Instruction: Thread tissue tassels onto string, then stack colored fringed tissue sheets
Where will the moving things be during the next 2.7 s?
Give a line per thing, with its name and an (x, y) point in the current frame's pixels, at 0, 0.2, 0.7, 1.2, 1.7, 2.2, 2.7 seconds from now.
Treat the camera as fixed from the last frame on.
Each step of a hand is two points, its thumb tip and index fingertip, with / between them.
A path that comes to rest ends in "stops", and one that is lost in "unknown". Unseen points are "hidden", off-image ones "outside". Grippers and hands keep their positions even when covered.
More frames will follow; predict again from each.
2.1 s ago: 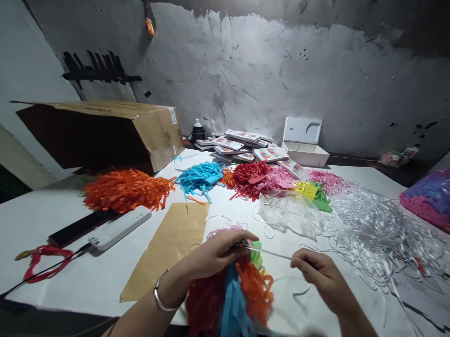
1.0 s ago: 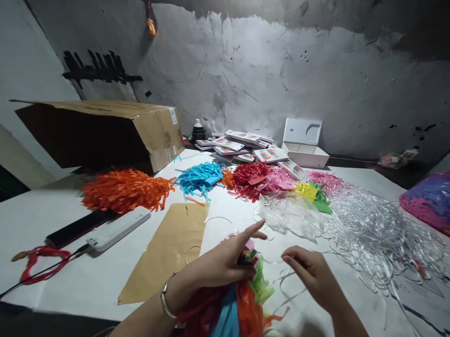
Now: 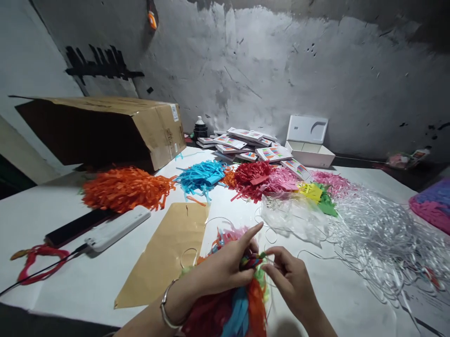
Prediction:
multicolored tissue tassel bunch: (231, 298) (230, 301) (242, 302) (257, 289) (261, 275) (262, 275) (269, 292)
left hand: (252, 273)/(265, 226) (251, 283)/(265, 225) (249, 291)/(262, 229) (260, 269)/(270, 254) (248, 271)/(256, 259) (245, 273)/(250, 238) (276, 316)/(276, 259)
right hand: (262, 265)/(261, 259) (256, 269)/(255, 272) (254, 264)/(250, 263) (275, 251)/(269, 252) (270, 257)/(266, 249) (276, 259)/(273, 249) (275, 261)/(268, 261)

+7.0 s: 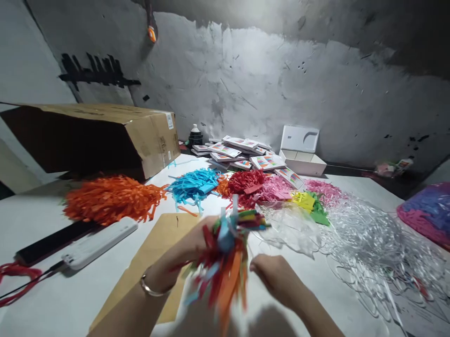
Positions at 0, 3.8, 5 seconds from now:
multicolored tissue tassel bunch: (226, 255) (209, 243) (209, 243)
left hand: (233, 257)/(240, 253) (386, 309)/(378, 283) unknown
right hand: (255, 261)/(255, 273) (404, 325)/(405, 309) unknown

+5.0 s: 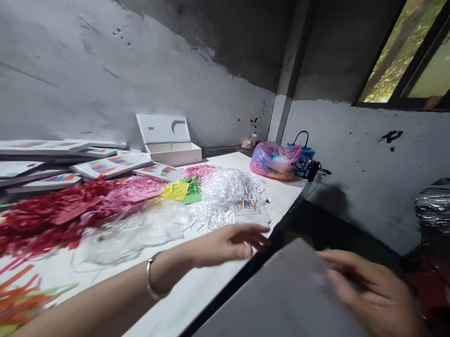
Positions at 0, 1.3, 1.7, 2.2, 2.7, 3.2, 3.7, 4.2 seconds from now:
flat white tassel packaging box: (281, 301) outside outside outside hidden hidden outside outside
left hand: (259, 251)/(272, 233) outside/(80, 335) outside/(74, 319) unknown
right hand: (325, 274)/(320, 265) (93, 332)/outside (176, 307)/(170, 298) unknown

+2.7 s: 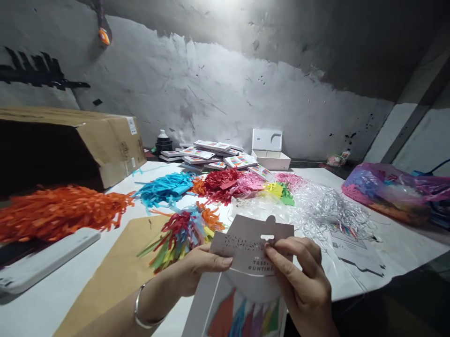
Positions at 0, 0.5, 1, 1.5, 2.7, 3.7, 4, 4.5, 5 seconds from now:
flat white tassel packaging box: (240, 283) (242, 286) (243, 277) (257, 279) (264, 293) (271, 305) (264, 304) (242, 288) (239, 298)
left hand: (232, 269)/(248, 261) (237, 274)/(253, 262) (243, 258)/(254, 254) (241, 283)/(245, 284) (247, 314)/(241, 253) (237, 321)/(245, 288) (231, 294)/(239, 293) (215, 272)/(225, 262) (207, 271)/(214, 261)
right hand: (279, 257)/(265, 249) (275, 261)/(267, 263) unknown

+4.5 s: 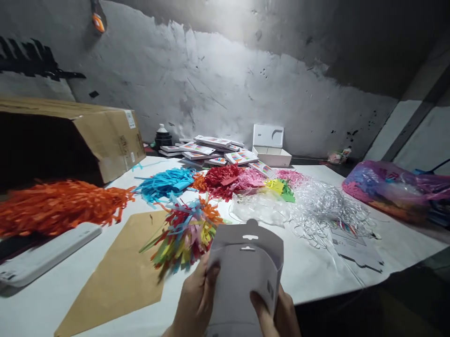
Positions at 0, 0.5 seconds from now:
flat white tassel packaging box: (244, 286) (241, 295)
left hand: (217, 270)/(226, 259) (210, 269)/(216, 258)
right hand: (259, 289)/(256, 278) (271, 278)/(273, 267)

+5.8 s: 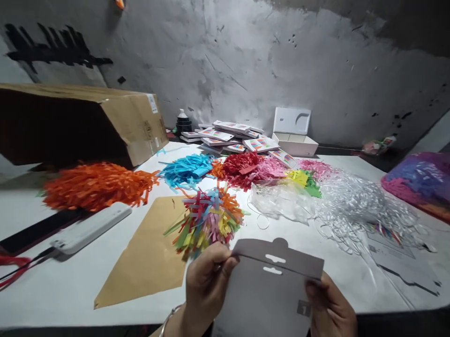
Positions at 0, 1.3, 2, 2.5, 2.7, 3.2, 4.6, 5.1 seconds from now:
flat white tassel packaging box: (267, 298) (268, 305) (264, 310) (259, 314) (260, 314) (264, 312) outside outside
brown paper sheet: (144, 255) (144, 255) (144, 255) (144, 255) (144, 255) (144, 255) (144, 255) (151, 276)
left hand: (235, 262)/(233, 264) (252, 265)/(257, 263) (257, 261)/(265, 240) (262, 256)/(265, 234) (262, 258)/(267, 237) (260, 259)/(263, 240) (34, 271)/(55, 275) (125, 290)/(138, 289)
right hand: (312, 282)/(303, 271) (295, 285)/(293, 280) (282, 272)/(270, 253) (285, 261)/(282, 264) (286, 264)/(288, 266) (282, 287)/(291, 286) (179, 286)/(170, 271) (161, 311)/(158, 287)

